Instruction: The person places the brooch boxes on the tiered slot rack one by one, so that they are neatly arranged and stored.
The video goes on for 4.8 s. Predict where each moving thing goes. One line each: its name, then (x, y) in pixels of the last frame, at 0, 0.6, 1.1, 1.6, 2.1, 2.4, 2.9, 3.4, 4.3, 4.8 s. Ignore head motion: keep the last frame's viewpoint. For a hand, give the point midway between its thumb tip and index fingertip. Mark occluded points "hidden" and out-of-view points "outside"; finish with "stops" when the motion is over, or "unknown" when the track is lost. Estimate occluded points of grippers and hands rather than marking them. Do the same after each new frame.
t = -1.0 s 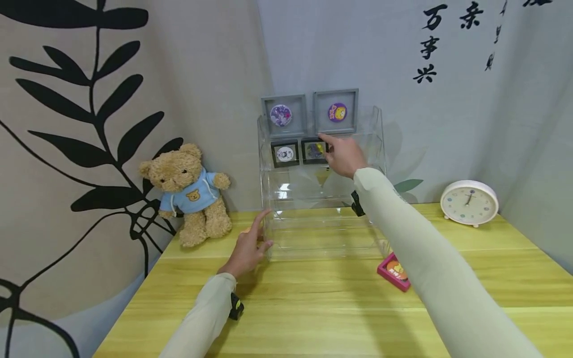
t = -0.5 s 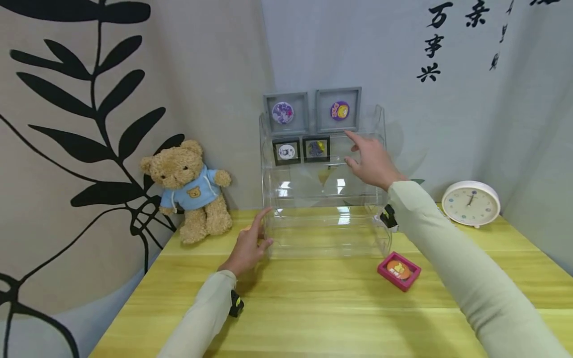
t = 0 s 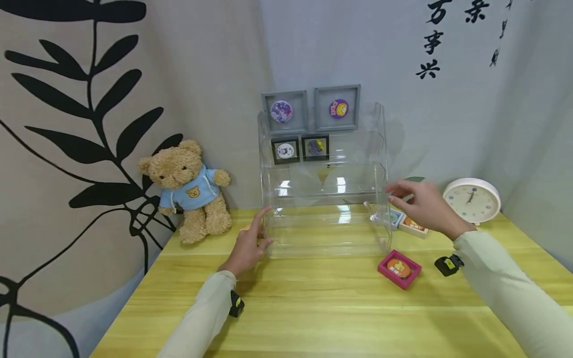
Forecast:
pink brooch box with orange badge: (399, 270) (399, 270) (401, 271) (409, 260) (409, 249) (409, 245) (403, 221) (389, 192) (351, 133) (344, 137)
right hand: (381, 198) (403, 257) (407, 266) (411, 250) (410, 236) (410, 232) (407, 214) (390, 186) (350, 128) (341, 135)

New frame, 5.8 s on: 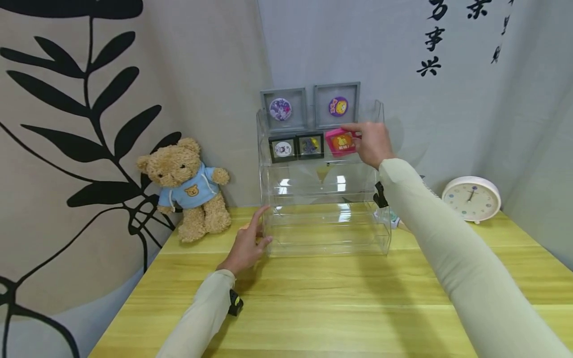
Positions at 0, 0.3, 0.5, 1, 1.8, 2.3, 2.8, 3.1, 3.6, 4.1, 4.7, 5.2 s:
cream brooch box with orange badge: (415, 224) (415, 224) (415, 224) (415, 224) (415, 224) (416, 223) (414, 220) (416, 224) (418, 226) (421, 202) (414, 180) (382, 173)
right hand: (344, 134) (345, 136) (348, 137) (392, 165) (410, 215) (415, 221) (408, 219) (407, 220) (414, 219) (425, 195) (418, 172) (381, 165)

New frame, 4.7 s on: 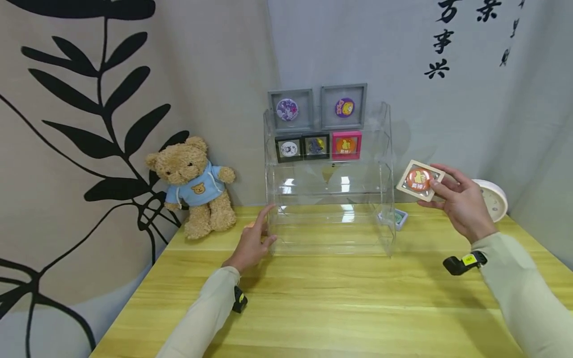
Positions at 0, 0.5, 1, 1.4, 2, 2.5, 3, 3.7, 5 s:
cream brooch box with orange badge: (420, 180) (387, 173) (346, 165) (325, 169) (311, 175) stops
pale blue brooch box with green badge: (395, 218) (395, 218) (395, 218) (395, 218) (395, 218) (395, 218) (395, 218) (396, 218) (416, 223)
right hand: (423, 173) (387, 165) (346, 159) (323, 162) (311, 168) (314, 170) (374, 182) (390, 204) (409, 214)

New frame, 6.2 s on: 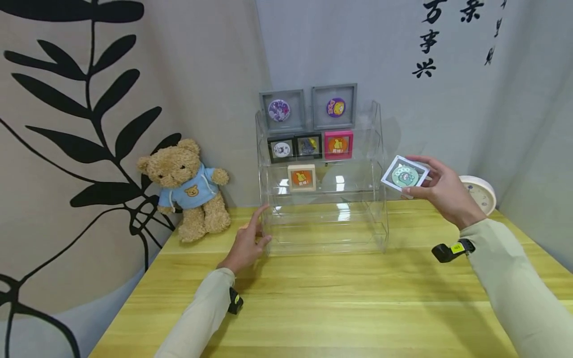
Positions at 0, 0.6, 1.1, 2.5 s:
pale blue brooch box with green badge: (405, 176) (367, 158) (350, 160) hidden
right hand: (399, 173) (361, 157) (345, 158) unknown

